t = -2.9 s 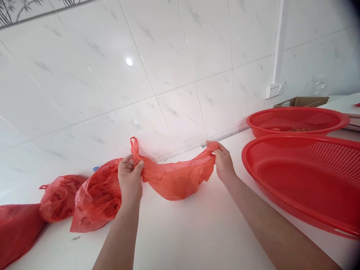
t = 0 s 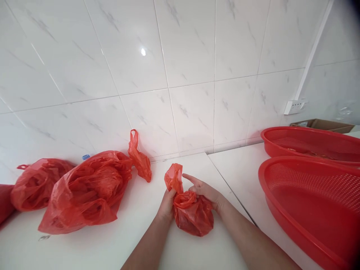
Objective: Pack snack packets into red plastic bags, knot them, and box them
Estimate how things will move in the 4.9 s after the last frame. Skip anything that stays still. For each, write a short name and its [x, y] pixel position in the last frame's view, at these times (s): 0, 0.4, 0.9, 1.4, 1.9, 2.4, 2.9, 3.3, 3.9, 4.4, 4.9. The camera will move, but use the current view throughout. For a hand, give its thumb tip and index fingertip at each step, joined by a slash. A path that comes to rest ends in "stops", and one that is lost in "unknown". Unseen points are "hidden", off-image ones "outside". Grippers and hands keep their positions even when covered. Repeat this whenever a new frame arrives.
small red plastic bag: [192, 210] [195, 210] [196, 211] [194, 211] [193, 208] [196, 209] [195, 204] [187, 190] [184, 194] [184, 202] [163, 240]
left hand: [181, 187]/[180, 188] [192, 190]/[187, 182] [185, 186]/[188, 179] [183, 184]/[188, 186] [187, 188]/[185, 192] [189, 192]/[189, 192] [180, 186]/[180, 188] [162, 180]/[164, 183] [187, 192]/[176, 174] [188, 192]/[187, 192] [167, 221]/[164, 222]
right hand: [193, 190]/[183, 177] [191, 183]/[198, 191] [192, 180]/[196, 188] [195, 181]/[189, 180] [194, 189]/[191, 184] [199, 185]/[193, 182] [205, 176]/[205, 172] [214, 176]/[212, 172] [192, 183]/[189, 177] [188, 189]/[192, 194] [193, 181]/[191, 186]

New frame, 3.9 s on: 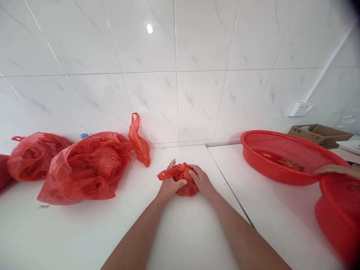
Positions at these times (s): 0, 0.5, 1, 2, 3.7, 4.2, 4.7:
small red plastic bag: [183, 180] [183, 187] [161, 218] outside stops
small red plastic bag: [139, 143] [139, 143] [139, 143] [139, 143] [184, 187] [178, 181] [173, 184]
left hand: [185, 179]/[175, 162] [185, 179]/[185, 179] [164, 203]/[161, 204] [119, 211]/[125, 202] [177, 188]/[178, 183] unknown
right hand: [190, 171]/[187, 166] [186, 177]/[189, 182] [192, 170]/[189, 174] [186, 178]/[184, 180] [189, 174]/[189, 174] [179, 175]/[178, 176] [178, 182]/[177, 174]

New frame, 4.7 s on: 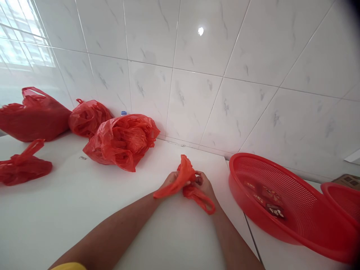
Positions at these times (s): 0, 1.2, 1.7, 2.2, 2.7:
left hand: [189, 181]/[188, 183] [173, 171]/[174, 174] [168, 160]/[170, 162] [178, 166]/[179, 161] [181, 191]/[184, 176]
right hand: [193, 181]/[193, 174] [209, 174]/[212, 168] [199, 179]/[202, 175] [197, 187]/[202, 171] [198, 189]/[200, 175]

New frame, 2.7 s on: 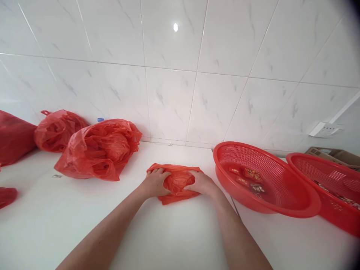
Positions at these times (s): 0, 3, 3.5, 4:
bunch of snack packets: [250, 179] [304, 266] [301, 257] [299, 250]
left hand: [170, 191]/[172, 175] [159, 167]/[155, 160] stops
right hand: [186, 186]/[188, 171] outside/[289, 269] unknown

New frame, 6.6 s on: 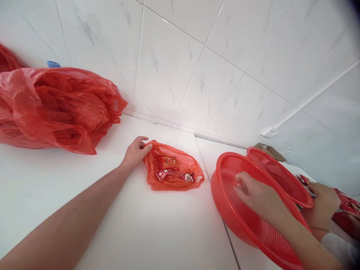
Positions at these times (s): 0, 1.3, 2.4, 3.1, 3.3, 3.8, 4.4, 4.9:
bunch of snack packets: [173, 171] [173, 171] [171, 164] [168, 162] [172, 159] [171, 161] [173, 158] [175, 164]
left hand: [152, 145]/[149, 140] [153, 145]/[150, 143] [173, 169]/[177, 160] [167, 166]/[171, 154] [167, 160]/[171, 148] [166, 172]/[169, 151] [168, 163]/[169, 159] [160, 156]/[152, 141]
right hand: [237, 186]/[241, 185] [194, 166]/[193, 165] [200, 164]/[198, 165] [197, 164]/[195, 164] [198, 164]/[196, 164] [204, 164]/[203, 162] [193, 165]/[191, 168] [196, 167]/[197, 166]

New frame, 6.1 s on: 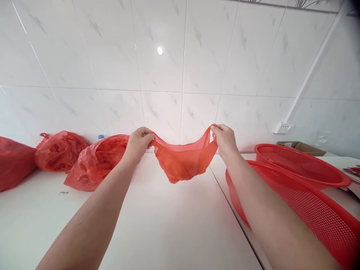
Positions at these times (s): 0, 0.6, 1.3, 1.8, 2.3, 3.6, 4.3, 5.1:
small red plastic bag: [183, 160] [179, 170] [186, 173] [183, 178] [186, 177] [187, 180] stops
left hand: [153, 138]/[152, 139] [160, 181]/[143, 166] [170, 164]/[172, 164] [174, 164]/[174, 161] [178, 159]/[180, 159] [185, 164]/[185, 159] [184, 161]/[186, 162] [184, 162]/[186, 162]
right hand: [212, 128]/[214, 133] [193, 179]/[206, 158] [201, 164]/[197, 163] [191, 162]/[189, 162] [197, 158]/[196, 159] [190, 160]/[189, 163] [194, 157]/[185, 159] [190, 167]/[188, 167]

